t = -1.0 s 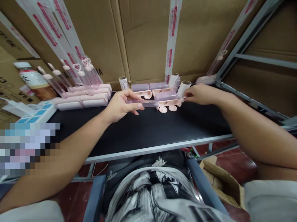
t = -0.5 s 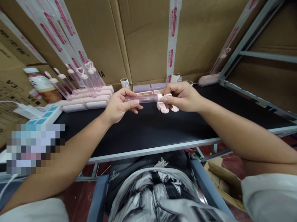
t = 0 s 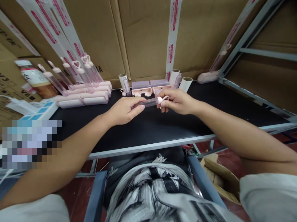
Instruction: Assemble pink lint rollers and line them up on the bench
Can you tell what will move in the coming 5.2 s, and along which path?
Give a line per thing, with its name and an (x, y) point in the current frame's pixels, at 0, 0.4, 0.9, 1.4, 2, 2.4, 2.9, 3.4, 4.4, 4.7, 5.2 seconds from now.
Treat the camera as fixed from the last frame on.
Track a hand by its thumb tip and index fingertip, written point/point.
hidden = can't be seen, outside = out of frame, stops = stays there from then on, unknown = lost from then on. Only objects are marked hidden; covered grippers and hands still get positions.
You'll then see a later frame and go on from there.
translucent purple handle: (145, 104) (145, 108) (145, 111) (123, 97) (138, 111) (133, 110) stops
pink heart loop cap: (161, 100) (161, 105) (158, 109) (124, 115) hidden hidden hidden hidden hidden hidden hidden
white lint roll: (185, 85) (185, 85) (185, 85) (182, 93) (183, 88) (187, 76) (162, 86) (129, 99) (142, 112) stops
pink round end cap: (163, 107) (163, 107) (163, 107) (163, 107) (163, 107) (163, 107) (163, 107) (163, 107) (163, 113) (162, 116) (160, 116)
left hand: (144, 107)/(146, 102) (146, 113)/(144, 110) (147, 114)/(143, 112) (129, 87)/(124, 91) (143, 114)/(141, 110) (137, 96)/(137, 102) (139, 102)/(139, 81) (141, 103)/(135, 92) (149, 118)/(146, 109) (148, 121)/(147, 113) (148, 119)/(147, 112)
right hand: (159, 105)/(158, 103) (159, 108)/(159, 110) (154, 112)/(158, 115) (175, 86)/(177, 87) (182, 84)/(186, 84) (195, 69)/(197, 71) (173, 76)/(178, 83) (164, 104)/(167, 107) (164, 116)/(166, 114) (162, 118)/(164, 117) (160, 119)/(157, 118)

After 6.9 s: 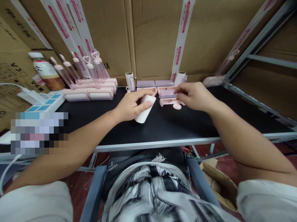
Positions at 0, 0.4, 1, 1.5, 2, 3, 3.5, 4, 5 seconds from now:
white lint roll: (145, 109) (144, 103) (140, 94) (147, 91) (150, 92) (134, 84) (137, 88) (143, 97) (150, 104)
pink round end cap: (149, 98) (141, 90) (131, 82) hidden hidden hidden hidden hidden hidden
pink round end cap: (177, 107) (176, 109) (171, 113) (165, 97) (162, 92) (143, 84) (144, 91) (145, 107) (149, 119)
pink roller frame: (170, 102) (170, 102) (170, 102) (170, 102) (170, 102) (173, 102) (172, 107) (159, 112) (159, 119)
left hand: (154, 104)/(153, 96) (147, 93)/(138, 88) (136, 78)/(132, 78) (139, 73)/(140, 83) (140, 76)/(146, 91) (122, 68)/(133, 79) (126, 69)/(135, 81) (139, 81)/(141, 88) (152, 89)/(148, 95)
right hand: (178, 96)/(175, 96) (176, 106)/(172, 104) (172, 116)/(173, 115) (161, 105)/(165, 105) (159, 108)/(162, 99) (181, 99)/(185, 96) (179, 101)/(179, 103) (167, 99)/(166, 103) (164, 101)/(163, 106)

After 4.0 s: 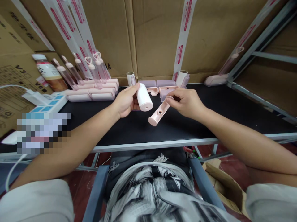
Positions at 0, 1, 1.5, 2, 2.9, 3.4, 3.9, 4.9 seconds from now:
white lint roll: (144, 97) (151, 104) (154, 110) (157, 109) (160, 115) (164, 115) (154, 107) (150, 111)
pink round end cap: (147, 107) (151, 119) (151, 125) hidden hidden hidden hidden hidden
pink roller frame: (160, 112) (161, 119) (165, 119) (167, 118) (172, 121) (172, 121) (165, 109) (158, 117)
left hand: (140, 81)/(142, 88) (154, 89)/(149, 95) (160, 96)/(155, 98) (168, 106)/(160, 96) (169, 121)/(164, 102) (168, 125)/(168, 100) (161, 108)/(156, 89) (164, 111)/(157, 106)
right hand: (168, 99)/(168, 103) (165, 101)/(165, 106) (163, 99)/(168, 102) (167, 94)/(169, 100) (171, 100)/(179, 104) (175, 102)/(175, 106) (193, 79)/(184, 90) (160, 120)/(153, 100)

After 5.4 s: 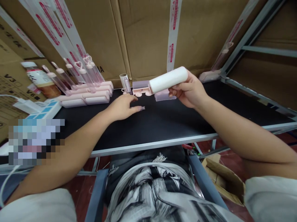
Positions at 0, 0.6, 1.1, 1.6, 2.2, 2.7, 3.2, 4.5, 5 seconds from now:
translucent purple handle: (139, 109) (144, 105) (146, 109) (146, 110) (150, 99) (147, 99) hidden hidden hidden
white lint roll: (168, 80) (164, 74) (159, 75) (158, 77) (159, 79) (156, 83) (152, 90) (153, 101) (150, 101)
pink roller frame: (151, 88) (158, 84) (154, 84) (153, 87) (153, 88) (149, 92) (145, 96) (147, 104) (147, 104)
translucent purple roller cover: (164, 96) hidden hidden hidden hidden hidden (167, 92) (159, 96) (157, 98)
left hand: (140, 108)/(137, 101) (153, 101)/(148, 105) (155, 97)/(151, 108) (156, 97)/(150, 110) (153, 96)/(150, 107) (150, 97)/(149, 105) (148, 101)/(140, 107) (147, 107)/(139, 114) (146, 106)/(141, 113)
right hand: (169, 90)/(174, 76) (166, 83)/(159, 84) (169, 77)/(152, 92) (165, 87)/(155, 94) (164, 91)/(168, 103) (157, 99)/(163, 106) (166, 99)/(162, 88) (158, 100)/(154, 87) (168, 84)/(164, 74)

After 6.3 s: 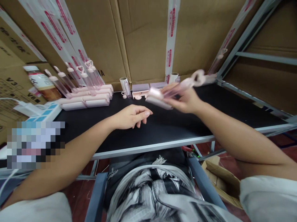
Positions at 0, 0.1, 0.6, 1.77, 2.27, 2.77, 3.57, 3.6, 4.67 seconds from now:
translucent purple handle: (173, 91) hidden (207, 58) (196, 68) (192, 67) stops
pink heart loop cap: (195, 80) hidden (216, 41) (201, 55) (197, 54) stops
pink roller frame: (159, 102) (183, 75) (190, 76) (187, 80) (189, 78) stops
translucent purple roller cover: (157, 95) (174, 81) (188, 81) (184, 84) (187, 82) stops
translucent purple handle: (175, 84) (175, 84) (175, 84) (175, 84) (175, 84) (175, 84) (175, 84) (175, 84) (152, 119)
left hand: (151, 115)/(152, 117) (151, 116)/(151, 117) (152, 120)/(153, 118) (152, 123)/(153, 121) (153, 123)/(152, 121) (152, 123)/(152, 120) (150, 122)/(151, 118) (150, 122)/(151, 118) (149, 115)/(153, 108)
right hand: (164, 101)/(162, 97) (186, 77)/(187, 74) (195, 70)/(200, 72) (185, 80)/(200, 74) (187, 77)/(198, 72) unknown

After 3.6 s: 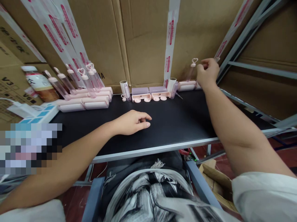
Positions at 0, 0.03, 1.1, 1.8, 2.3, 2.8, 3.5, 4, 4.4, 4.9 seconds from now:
translucent purple handle: (174, 89) (174, 89) (152, 122) (148, 113) (144, 104) (145, 107) (142, 106) (139, 113) (140, 112) (142, 113)
pink heart loop cap: hidden hidden (175, 94) (173, 93) (155, 96) (156, 100) (152, 101) (149, 113) stops
white lint roll: (171, 85) (171, 85) (171, 85) (171, 85) (171, 85) (171, 85) (171, 85) (172, 85) (172, 85) (150, 94)
left hand: (150, 125)/(151, 122) (150, 125)/(151, 122) (150, 118)/(154, 112) (147, 118)/(145, 115) (142, 110)/(140, 109) (143, 111)/(141, 109) (141, 111)/(136, 109) (139, 115)/(137, 115) (139, 116)/(137, 112) (147, 109)/(140, 89)
right hand: (197, 68)/(198, 65) (193, 68)/(193, 67) (144, 104)/(150, 110) (172, 94)/(176, 93) (155, 101)/(160, 98) (152, 107)/(155, 108) (148, 107)/(150, 107) (163, 87)/(161, 86) (175, 84)/(174, 81) (154, 87)/(161, 90)

